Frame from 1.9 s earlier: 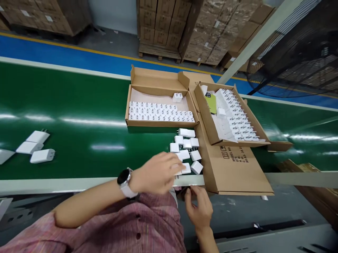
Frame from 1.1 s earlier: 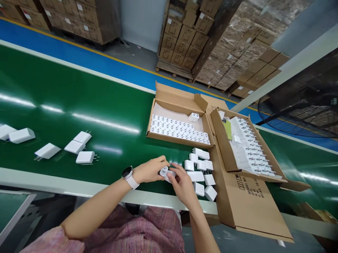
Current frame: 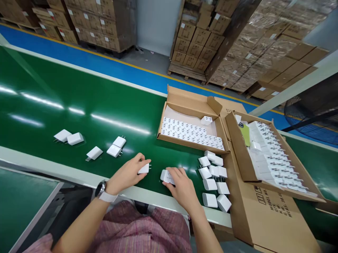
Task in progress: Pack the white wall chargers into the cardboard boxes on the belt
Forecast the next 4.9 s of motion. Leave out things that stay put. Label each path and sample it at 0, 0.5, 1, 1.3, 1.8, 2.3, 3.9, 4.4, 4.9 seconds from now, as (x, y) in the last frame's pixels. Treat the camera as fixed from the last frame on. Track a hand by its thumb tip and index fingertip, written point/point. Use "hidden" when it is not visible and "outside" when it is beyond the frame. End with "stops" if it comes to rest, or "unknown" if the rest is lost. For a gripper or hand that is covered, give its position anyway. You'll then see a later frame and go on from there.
white wall charger: (165, 176) (160, 176) (159, 174) (163, 175) (220, 133) (214, 130) hidden hidden hidden
white wall charger: (171, 179) hidden hidden hidden (218, 138) hidden hidden hidden hidden
white wall charger: (144, 169) (154, 173) (155, 172) (159, 172) (224, 126) hidden hidden hidden hidden
white wall charger: (114, 150) (114, 150) (151, 168) (153, 171) (160, 154) (153, 139) (153, 146) stops
left hand: (145, 172)/(151, 163) (142, 172)/(148, 159) (146, 164)/(148, 167) (156, 178)/(159, 165) (166, 162)/(166, 153) (156, 148)/(155, 141) (157, 150)/(157, 144) stops
right hand: (166, 182)/(165, 173) (157, 183)/(157, 168) (156, 177)/(158, 169) (160, 178)/(162, 168) (222, 129)/(220, 125) (212, 135)/(211, 127) (207, 138)/(203, 131) (205, 133)/(206, 132) (203, 128)/(204, 129)

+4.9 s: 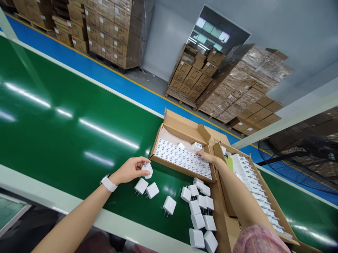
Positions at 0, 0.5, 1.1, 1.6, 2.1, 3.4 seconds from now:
white wall charger: (147, 170) (144, 164) (143, 162) (149, 183) (150, 191) (159, 193)
white wall charger: (142, 186) (142, 186) (142, 186) (168, 198) (158, 193) (166, 195)
white wall charger: (152, 190) (152, 190) (152, 190) (171, 198) (182, 202) (171, 200)
left hand: (150, 173)/(150, 164) (149, 167)/(148, 158) (149, 170)/(148, 160) (152, 195)/(154, 182) (153, 198)/(159, 190) (153, 199)/(159, 181)
right hand: (193, 152)/(194, 153) (178, 146)/(179, 143) (165, 135)/(164, 133) (169, 210)/(162, 198) (172, 200)/(179, 196) (183, 207)/(185, 199)

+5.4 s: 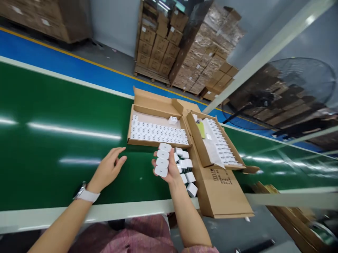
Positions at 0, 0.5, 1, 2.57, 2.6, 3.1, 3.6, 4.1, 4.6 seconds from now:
white wall charger: (165, 148) (148, 111) hidden hidden hidden hidden hidden hidden hidden
white wall charger: hidden hidden hidden (129, 172) (131, 173) (141, 173) (133, 177) (121, 188) (121, 188)
white wall charger: hidden hidden hidden (144, 175) (144, 175) (144, 175) (142, 182) (129, 188) (129, 188)
white wall charger: hidden hidden hidden (157, 182) (154, 181) (160, 180) (150, 184) (137, 188) (137, 188)
white wall charger: hidden hidden hidden hidden hidden hidden (158, 170) (166, 170) (166, 176)
white wall charger: hidden outside outside outside outside (9, 175) (62, 173) (67, 174) (72, 176)
left hand: (123, 156)/(125, 150) (117, 151)/(122, 148) (113, 148)/(119, 146) (128, 178)/(134, 172) (130, 179)/(138, 174) (35, 182)/(52, 165) (68, 173)/(70, 165) (66, 174)/(74, 155) (90, 171)/(92, 162)
right hand: (172, 148)/(157, 155) (145, 114)/(149, 110) (147, 108)/(144, 114) (158, 179)/(155, 174) (156, 177)/(154, 174) (154, 181)/(152, 172) (131, 182)/(128, 171) (162, 174)/(167, 163) (167, 179)/(164, 168)

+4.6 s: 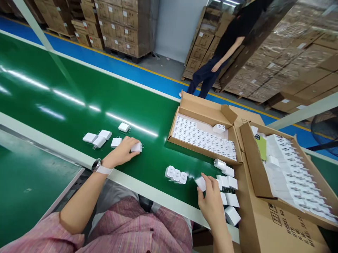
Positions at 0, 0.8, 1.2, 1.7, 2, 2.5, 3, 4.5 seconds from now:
white wall charger: (170, 171) (178, 171) (202, 167) (208, 115) hidden hidden hidden hidden
white wall charger: (176, 175) (185, 174) (207, 163) hidden hidden hidden hidden hidden
white wall charger: (183, 178) (190, 176) (211, 158) hidden hidden hidden hidden hidden
white wall charger: (201, 183) (213, 169) (219, 161) hidden hidden hidden hidden hidden
white wall charger: (136, 148) (161, 158) (183, 168) (183, 168) (183, 168) (198, 179) (185, 171) (195, 175)
white wall charger: (124, 127) (124, 127) (124, 127) (124, 127) (124, 127) (156, 139) (178, 167) (190, 171)
white wall charger: (90, 138) (90, 138) (90, 138) (90, 138) (90, 138) (90, 138) (90, 138) (191, 168)
left hand: (139, 151)/(141, 145) (175, 156)/(177, 146) (172, 158)/(175, 152) (172, 154)/(174, 152) (171, 148)/(173, 146) (158, 149)/(163, 145) (161, 175)/(169, 167) (174, 168)/(173, 165)
right hand: (200, 187)/(200, 175) (178, 183)/(181, 173) (227, 164)/(207, 161) (209, 120)/(214, 116) (197, 123)/(199, 125) (215, 200)/(209, 184) (177, 178)/(178, 168) (179, 173)/(179, 166)

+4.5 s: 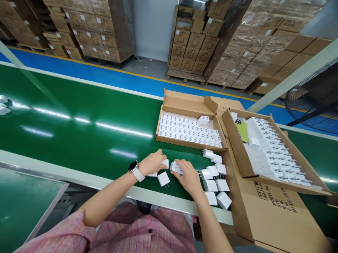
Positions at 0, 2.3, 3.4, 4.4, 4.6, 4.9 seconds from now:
white wall charger: hidden hidden hidden (190, 179) (179, 176) (181, 178)
left hand: (166, 167)/(166, 164) (163, 145)/(166, 147) (161, 143)/(164, 144) (174, 179)/(181, 175) (174, 180)/(182, 174) (181, 188)/(184, 177)
right hand: (172, 171)/(172, 163) (202, 118)/(211, 115) (163, 106)/(162, 112) (189, 180)/(187, 175) (181, 172)/(178, 175) (202, 180)/(194, 171)

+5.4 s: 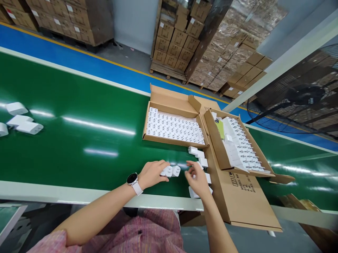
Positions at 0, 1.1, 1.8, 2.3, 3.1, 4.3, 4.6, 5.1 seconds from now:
white wall charger: (164, 171) (160, 165) (166, 164) (174, 167) (164, 175) (168, 172) (179, 161) (171, 112)
white wall charger: (169, 171) (166, 166) (173, 166) (179, 168) (169, 176) (172, 173) (182, 155) hidden
white wall charger: (176, 171) (172, 168) (179, 168) (185, 170) (175, 179) (176, 176) (186, 148) hidden
left hand: (168, 181)/(170, 168) (164, 176)/(167, 160) (164, 173)/(165, 153) (165, 173)/(166, 154) (169, 158)/(176, 165) (172, 165)/(168, 174) (162, 148)/(163, 160) (171, 163)/(165, 169)
right hand: (186, 172)/(186, 163) (178, 178)/(174, 164) (194, 181)/(188, 168) (182, 173)/(182, 165) (161, 183)/(160, 170) (167, 179)/(168, 171) (192, 150)/(176, 151) (170, 111)/(173, 108)

